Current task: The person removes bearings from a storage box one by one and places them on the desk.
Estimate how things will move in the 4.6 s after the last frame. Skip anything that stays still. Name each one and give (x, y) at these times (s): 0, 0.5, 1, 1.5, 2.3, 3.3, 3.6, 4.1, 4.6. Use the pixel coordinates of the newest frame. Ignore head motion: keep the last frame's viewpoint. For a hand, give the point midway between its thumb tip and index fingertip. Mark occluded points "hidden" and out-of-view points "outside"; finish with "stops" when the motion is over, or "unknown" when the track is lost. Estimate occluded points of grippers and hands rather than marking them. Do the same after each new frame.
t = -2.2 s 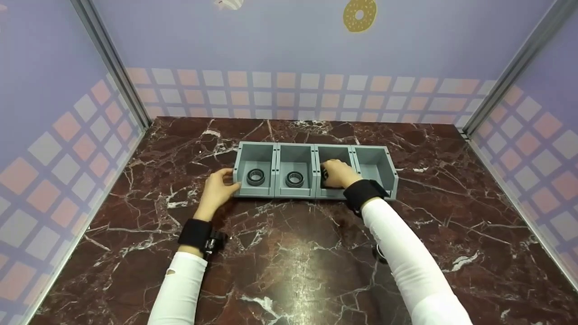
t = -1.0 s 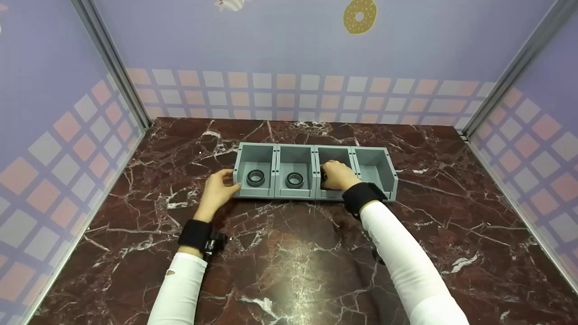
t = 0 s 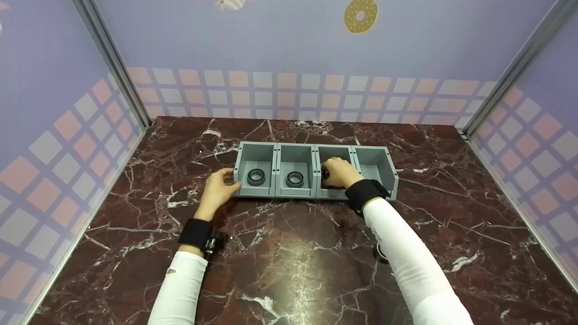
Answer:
black and silver ball bearing: (326, 172) (328, 170) (328, 168) (330, 165) (335, 164) (336, 178) (336, 184) (338, 196) (340, 209)
right hand: (322, 176) (322, 171) (322, 168) (322, 167) (328, 165) (327, 179) (329, 185) (329, 198) (330, 210)

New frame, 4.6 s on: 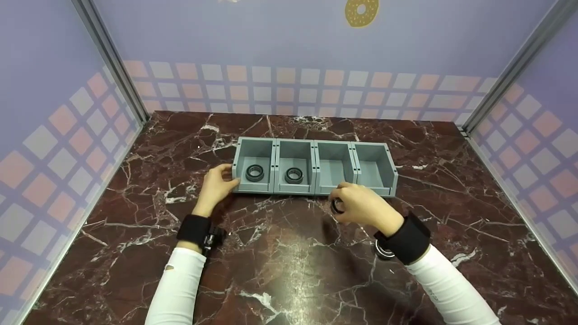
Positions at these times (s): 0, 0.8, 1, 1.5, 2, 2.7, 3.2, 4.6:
black and silver ball bearing: (339, 206) (337, 227) (338, 232) (339, 241) stops
right hand: (329, 206) (332, 226) (335, 233) (337, 242) (335, 244) (334, 245) (331, 244) (336, 234)

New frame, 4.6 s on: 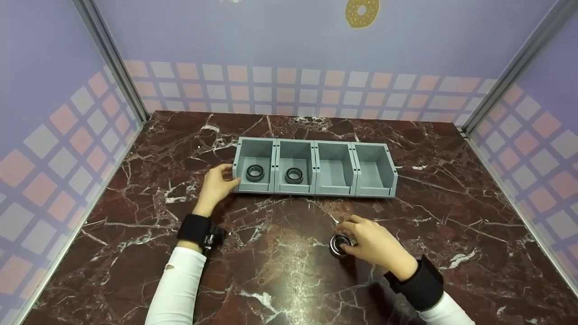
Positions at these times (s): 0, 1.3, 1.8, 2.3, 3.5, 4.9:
right hand: (336, 234) (384, 198) (394, 190) (393, 180) (383, 170) (383, 170)

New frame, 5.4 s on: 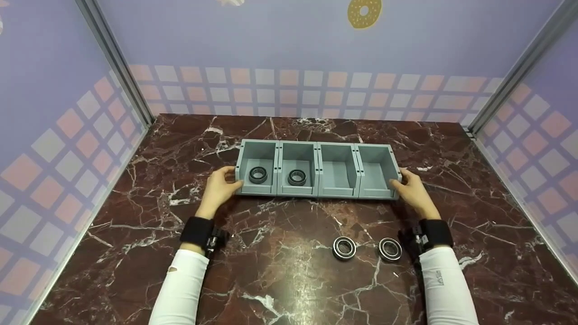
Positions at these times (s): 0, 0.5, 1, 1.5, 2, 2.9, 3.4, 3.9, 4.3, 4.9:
left hand: (236, 171) (237, 171) (236, 172) (237, 171) (236, 169) (238, 163) (249, 158) (269, 155) (285, 158) (301, 167)

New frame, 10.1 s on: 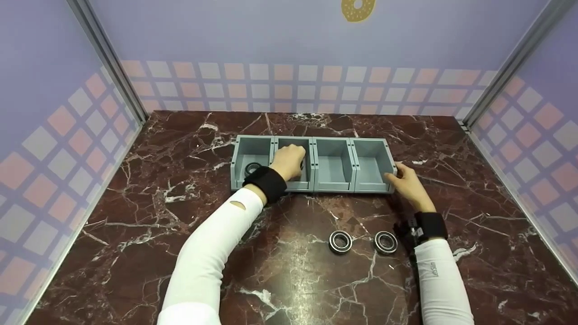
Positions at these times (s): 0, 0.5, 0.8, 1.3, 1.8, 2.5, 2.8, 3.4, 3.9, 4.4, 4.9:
black and silver ball bearing: (302, 165) (302, 166) (302, 168) (300, 171) (298, 178) (296, 192) (297, 201) (298, 214) (300, 224) (299, 232) (298, 237)
left hand: (296, 164) (295, 167) (296, 169) (297, 171) (296, 178) (293, 193) (295, 201) (293, 216) (294, 224) (293, 231) (292, 237)

